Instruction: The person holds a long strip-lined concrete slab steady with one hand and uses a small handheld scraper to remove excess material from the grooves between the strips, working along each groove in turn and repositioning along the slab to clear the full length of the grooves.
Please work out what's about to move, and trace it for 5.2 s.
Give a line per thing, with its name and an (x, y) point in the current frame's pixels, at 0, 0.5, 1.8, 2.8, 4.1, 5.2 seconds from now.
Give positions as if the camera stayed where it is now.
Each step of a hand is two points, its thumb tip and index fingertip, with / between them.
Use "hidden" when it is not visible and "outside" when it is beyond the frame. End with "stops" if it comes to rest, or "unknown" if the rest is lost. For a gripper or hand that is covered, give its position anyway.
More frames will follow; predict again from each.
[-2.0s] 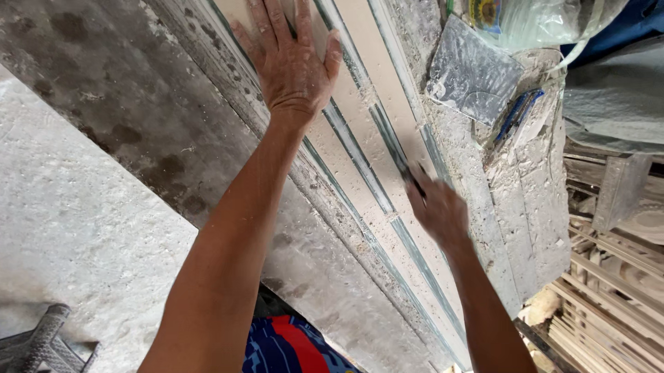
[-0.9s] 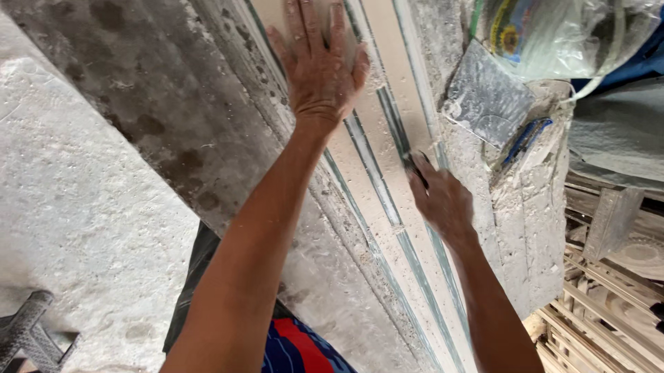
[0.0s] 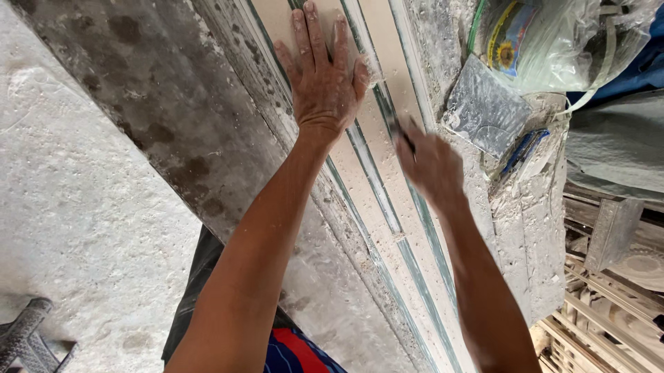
small handheld scraper: (408, 142) (394, 114) (456, 263) (438, 161) (413, 126) (460, 151)
square plaster-smeared metal plate: (487, 106) (487, 106) (487, 106) (487, 106) (487, 106) (456, 105)
left hand: (360, 56)/(339, 16) (353, 54)/(342, 18) (351, 54)/(337, 17) (349, 57)/(330, 17) (336, 66)/(313, 28) (339, 72)/(317, 32)
right hand: (403, 138)/(403, 130) (388, 112)/(391, 103) (448, 258)/(446, 245) (438, 164)/(435, 155) (411, 125)/(408, 109) (447, 143)/(458, 135)

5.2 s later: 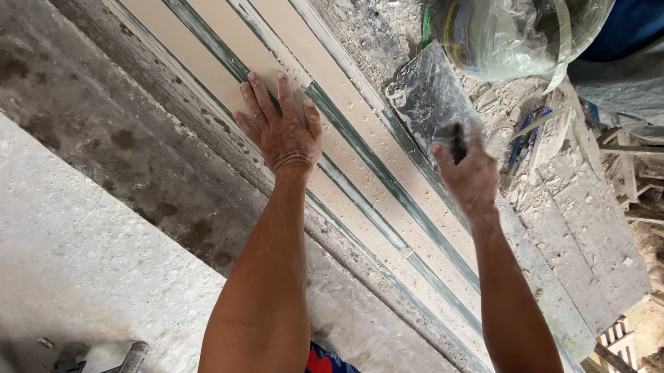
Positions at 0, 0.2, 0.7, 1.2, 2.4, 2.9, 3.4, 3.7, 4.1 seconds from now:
small handheld scraper: (458, 143) (461, 132) (447, 126) (537, 144) (412, 163) (426, 169) (434, 161) (365, 66) (372, 96)
square plaster-smeared metal plate: (434, 100) (430, 99) (422, 104) (500, 141) (530, 142) stops
left hand: (308, 102)/(280, 73) (307, 103)/(280, 76) (300, 107)/(270, 82) (298, 108)/(265, 83) (306, 103)/(275, 78) (313, 107)/(284, 79) (274, 44)/(243, 15) (275, 21)/outside (278, 23)/outside
right hand: (439, 139)/(454, 126) (431, 149)/(464, 130) (416, 153)/(466, 101) (506, 177)/(545, 134) (404, 162)/(403, 151) (412, 169)/(417, 156) (412, 145)/(418, 135) (358, 72)/(366, 70) (364, 99)/(371, 85)

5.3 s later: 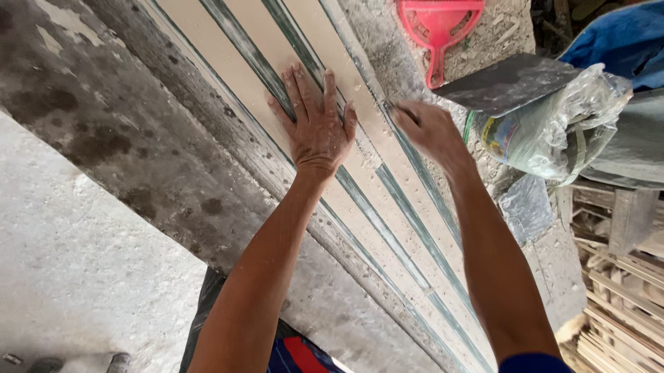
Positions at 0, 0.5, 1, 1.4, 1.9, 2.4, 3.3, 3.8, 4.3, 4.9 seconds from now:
small handheld scraper: (408, 114) (393, 79) (374, 66) (400, 89) (385, 76) (382, 76) (445, 185) (434, 251) (418, 272) (429, 287)
left hand: (350, 103)/(327, 70) (352, 104)/(330, 70) (353, 101)/(332, 66) (356, 102)/(334, 68) (355, 101)/(332, 67) (355, 102)/(332, 67) (353, 108)/(331, 73) (343, 104)/(315, 69) (357, 179)/(331, 131) (357, 176)/(333, 134)
right hand: (397, 115)/(400, 116) (385, 79)/(386, 77) (366, 72)/(371, 69) (393, 98)/(401, 91) (368, 66)/(378, 72) (370, 75)/(374, 64) (430, 181)/(436, 172) (429, 262)/(438, 240) (413, 287)/(410, 271) (419, 297)/(420, 279)

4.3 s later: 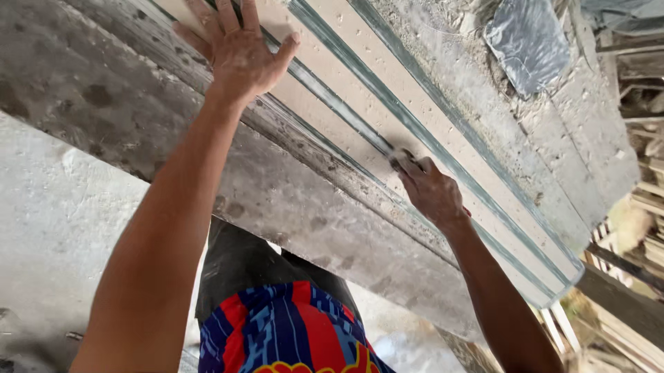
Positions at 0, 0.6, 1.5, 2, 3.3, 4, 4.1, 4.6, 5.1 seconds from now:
small handheld scraper: (410, 164) (426, 178) (370, 114) (340, 82) (325, 61) (414, 188) (438, 219) (424, 207) (411, 193)
left hand: (292, 45)/outside (289, 39)/outside (287, 14)/outside (286, 3)/outside outside (201, 59)/(146, 43) (200, 57)/(144, 42) (196, 50)/(130, 34) (198, 47)/(146, 29)
right hand: (408, 183)/(401, 165) (415, 191)/(414, 171) (372, 138)/(367, 118) (340, 105)/(336, 78) (323, 77)/(323, 53) (411, 200)/(409, 179) (432, 229)/(428, 207) (416, 216)/(411, 192) (402, 203)/(396, 174)

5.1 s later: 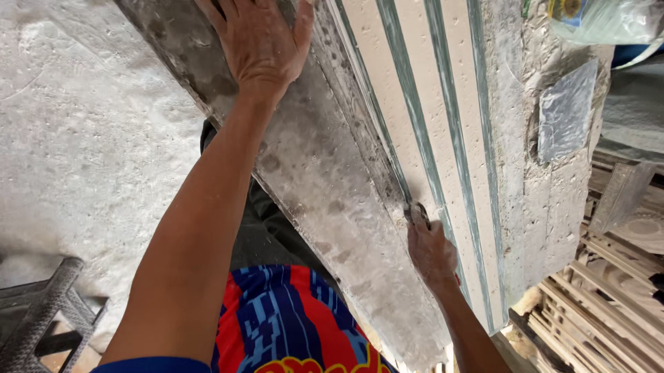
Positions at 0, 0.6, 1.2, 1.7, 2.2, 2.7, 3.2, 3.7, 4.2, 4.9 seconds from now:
small handheld scraper: (419, 218) (396, 140) (365, 44) (353, 5) outside outside outside outside (395, 134) (327, 184)
left hand: (304, 0)/outside outside outside outside outside (314, 6)/outside (317, 10)/outside (318, 7)/outside (316, 1)/outside (97, 117)/(95, 131)
right hand: (407, 224)/(413, 196) (391, 158)/(393, 133) (359, 70)/(363, 42) (347, 27)/(354, 7) outside outside outside outside (392, 135)/(399, 127) (315, 204)/(334, 178)

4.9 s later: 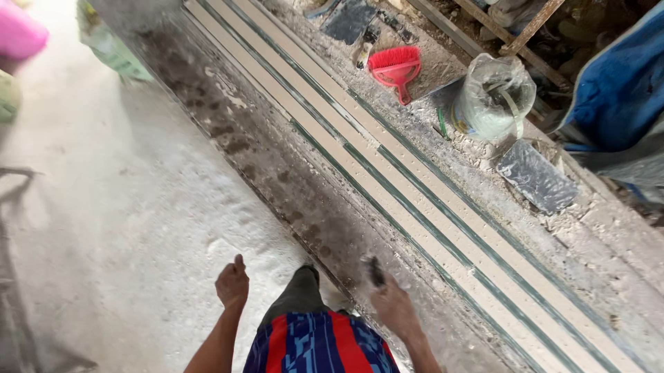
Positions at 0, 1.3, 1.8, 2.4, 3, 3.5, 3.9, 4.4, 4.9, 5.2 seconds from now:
small handheld scraper: (376, 274) (320, 287) (234, 251) (314, 295) (385, 210) (392, 167) (392, 165) (390, 168) (386, 156) (386, 149)
left hand: (243, 253)/(241, 264) (143, 278)/(140, 282) (180, 228)/(214, 233) (211, 223)/(226, 229) (259, 142)/(249, 136) (275, 124)/(247, 119) (279, 124)/(249, 120) stops
right hand: (369, 289)/(382, 271) (327, 275)/(321, 277) (228, 265)/(237, 256) (305, 302)/(320, 292) (385, 211)/(394, 202) (393, 176)/(397, 169) (394, 176)/(398, 168) (392, 177)/(396, 169) (390, 165)/(391, 156) (386, 153)/(388, 144)

